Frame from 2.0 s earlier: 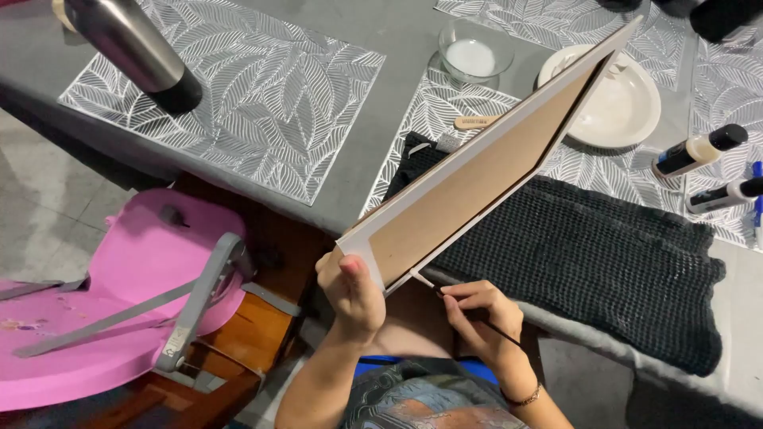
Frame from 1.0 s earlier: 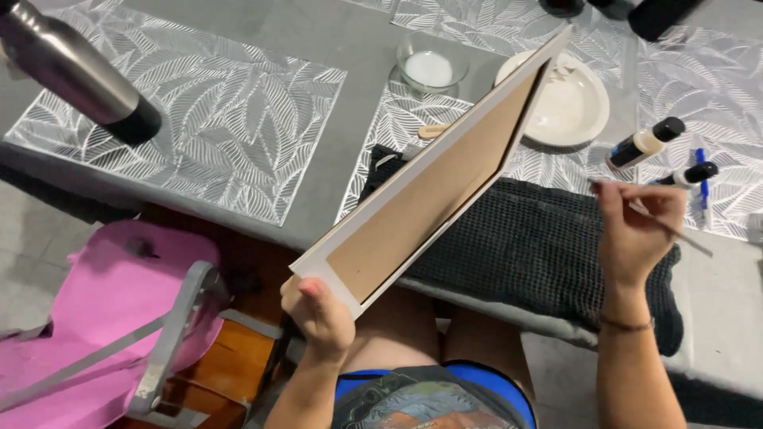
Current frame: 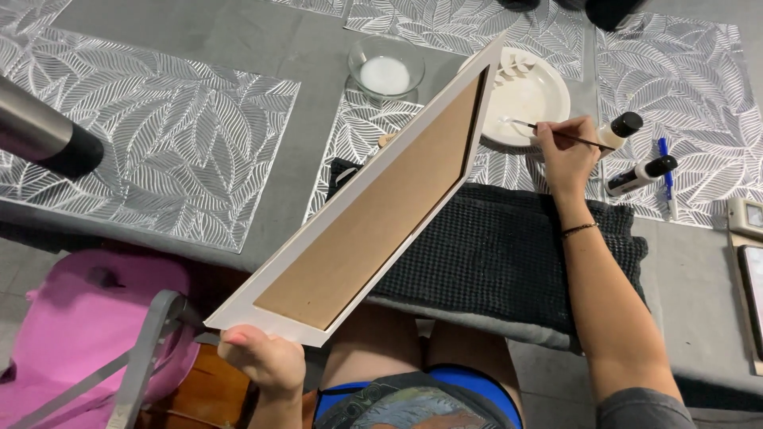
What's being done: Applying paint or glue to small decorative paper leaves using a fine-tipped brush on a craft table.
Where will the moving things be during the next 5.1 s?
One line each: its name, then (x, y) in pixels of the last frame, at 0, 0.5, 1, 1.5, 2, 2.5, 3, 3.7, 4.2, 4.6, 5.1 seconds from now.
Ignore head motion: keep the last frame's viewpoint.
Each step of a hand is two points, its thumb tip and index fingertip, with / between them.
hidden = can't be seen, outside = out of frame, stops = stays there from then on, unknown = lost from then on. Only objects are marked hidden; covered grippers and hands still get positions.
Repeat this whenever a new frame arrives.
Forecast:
thin black paintbrush: (561, 133) (582, 136) (490, 239) (484, 246) (483, 245) (471, 256) (480, 250) (486, 244) (495, 233) (506, 224) (510, 216)
left hand: (228, 332)/(255, 353) (231, 329)/(257, 350) (236, 332)/(263, 352) (236, 331)/(264, 350) (236, 332)/(263, 352) (236, 332)/(268, 344) (237, 328)/(264, 346) (236, 329)/(261, 352) (235, 331)/(259, 352) (236, 328)/(262, 347) (239, 330)/(260, 346)
right hand: (542, 122)/(555, 128) (558, 121)/(575, 128) (474, 236)/(492, 241) (463, 242)/(478, 247) (464, 240)/(479, 246) (452, 253)/(465, 257) (460, 245)/(473, 251) (466, 239)/(480, 244) (474, 224)/(490, 231) (481, 217)/(496, 224) (487, 209)/(503, 216)

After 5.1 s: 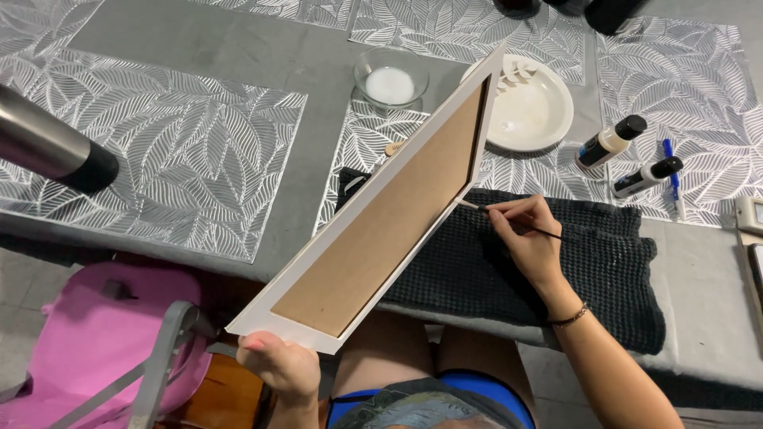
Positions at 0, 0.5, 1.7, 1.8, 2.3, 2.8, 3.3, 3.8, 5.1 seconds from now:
white picture frame with brown backing: (389, 219) (387, 222) (361, 230) (360, 230) (371, 226) (375, 225) (377, 225) stops
thin black paintbrush: (514, 222) (512, 223) (525, 227) (522, 226) (537, 208) (530, 213) (525, 213) (526, 211) (526, 207)
right hand: (492, 215)/(507, 222) (489, 217)/(505, 222) (505, 217)/(524, 222) (504, 216)/(523, 222) (513, 199)/(531, 205) (506, 203)/(522, 207) (500, 205)/(516, 209) (500, 202)/(517, 206) (502, 199)/(518, 204)

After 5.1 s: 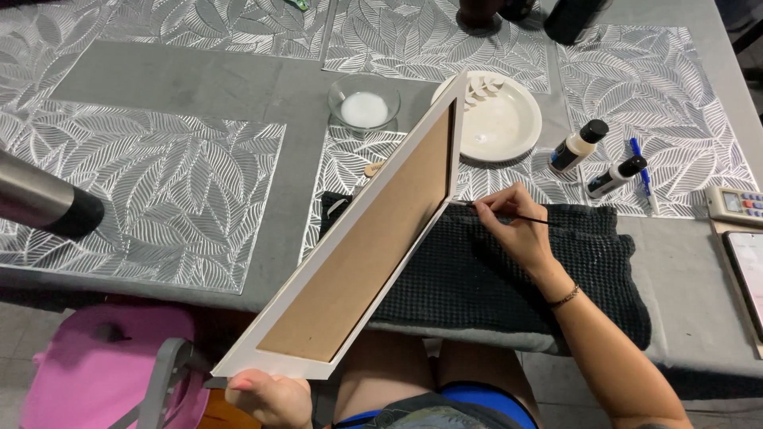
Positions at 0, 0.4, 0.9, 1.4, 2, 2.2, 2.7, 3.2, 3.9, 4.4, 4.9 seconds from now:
white picture frame with brown backing: (366, 240) (366, 240) (367, 240) (366, 240) (366, 240) (366, 240) (365, 239) (369, 236) (371, 236) (371, 236) (339, 231)
thin black paintbrush: (502, 212) (503, 212) (499, 220) (492, 231) (492, 232) (493, 233) (484, 241) (466, 286) (465, 278) (446, 317) (489, 276)
left hand: (235, 382)/(255, 370) (235, 382)/(258, 383) (236, 384)/(259, 382) (236, 383)/(249, 371) (237, 381)/(256, 376) (237, 379)/(259, 369) (237, 377)/(269, 348) (241, 367)/(268, 378) (243, 367)/(274, 381) (244, 366)/(274, 382) (196, 332)/(223, 354)
right hand: (479, 207)/(494, 210) (478, 206)/(492, 210) (473, 214)/(488, 217) (468, 224)/(483, 229) (468, 226)/(484, 231) (470, 225)/(486, 229) (462, 235)/(477, 239) (447, 278)/(463, 283) (441, 268)/(455, 275) (422, 307)/(439, 314) (488, 267)/(499, 279)

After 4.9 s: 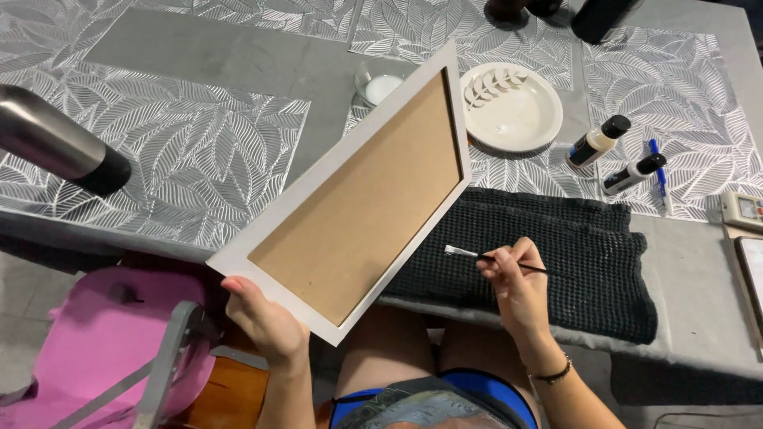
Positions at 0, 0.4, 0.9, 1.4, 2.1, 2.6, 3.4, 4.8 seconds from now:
white picture frame with brown backing: (364, 203) (335, 208) (405, 278) (465, 262) (405, 242) stops
thin black paintbrush: (502, 261) (578, 263) (679, 210) (466, 43) (416, 46) (400, 62) (395, 70) (416, 56)
left hand: (225, 284)/(246, 310) (159, 273)/(198, 222) (243, 244)/(292, 234) (358, 168)/(386, 187) (302, 157)/(341, 181) (270, 168)/(341, 171) (272, 167)/(342, 169) (294, 169)/(338, 174)
right hand: (502, 252)/(512, 264) (576, 251)/(579, 263) (674, 205)/(687, 208) (454, 47)/(467, 41) (406, 51)/(416, 45) (395, 75)/(399, 62) (391, 81)/(396, 68) (404, 62)/(414, 55)

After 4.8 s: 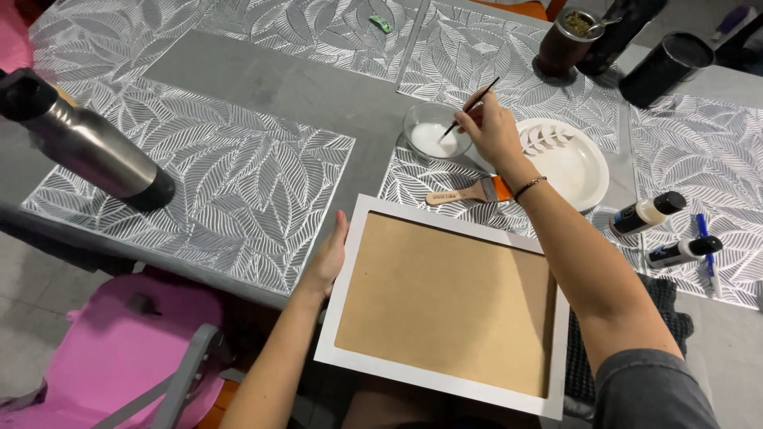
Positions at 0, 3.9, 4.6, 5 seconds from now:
white picture frame with brown backing: (446, 304) (322, 261) stops
thin black paintbrush: (469, 110) (527, 101) (521, 112) (523, 111)
left hand: (337, 213)/(378, 219) outside (532, 314)/(528, 327) (531, 314)/(527, 326)
right hand: (455, 114)/(466, 109) (520, 103)/(536, 90) (516, 107)/(533, 105) (518, 107)/(536, 104)

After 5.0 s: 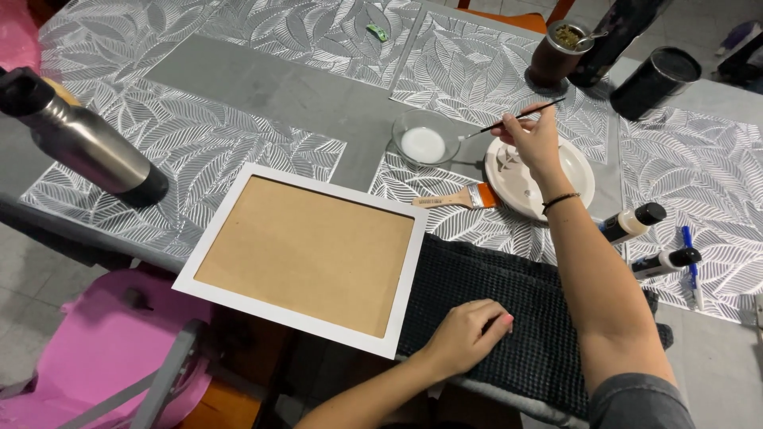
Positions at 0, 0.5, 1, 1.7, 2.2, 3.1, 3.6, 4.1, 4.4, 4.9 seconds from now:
thin black paintbrush: (511, 119) (511, 119) (509, 119) (509, 117) (504, 116) (701, 252) (690, 316) (704, 317) (696, 316) (682, 316)
white plate with a paper leaf sprig: (540, 176) (540, 176) (540, 176) (547, 172) (534, 233) (495, 327) (512, 328) stops
left hand: (509, 317)/(507, 330) (509, 318)/(505, 331) (546, 275)/(529, 257) (532, 198)/(515, 207) (495, 251)/(490, 251) (437, 359)/(440, 347) (446, 362)/(450, 352) stops
right hand: (506, 115)/(524, 113) (506, 116)/(523, 113) (504, 115)/(521, 109) (501, 116)/(517, 109) (500, 110)/(515, 102) (696, 248)/(706, 251) (675, 316)/(695, 315) (684, 313)/(707, 314) (679, 313)/(701, 311) (675, 318)/(696, 313)

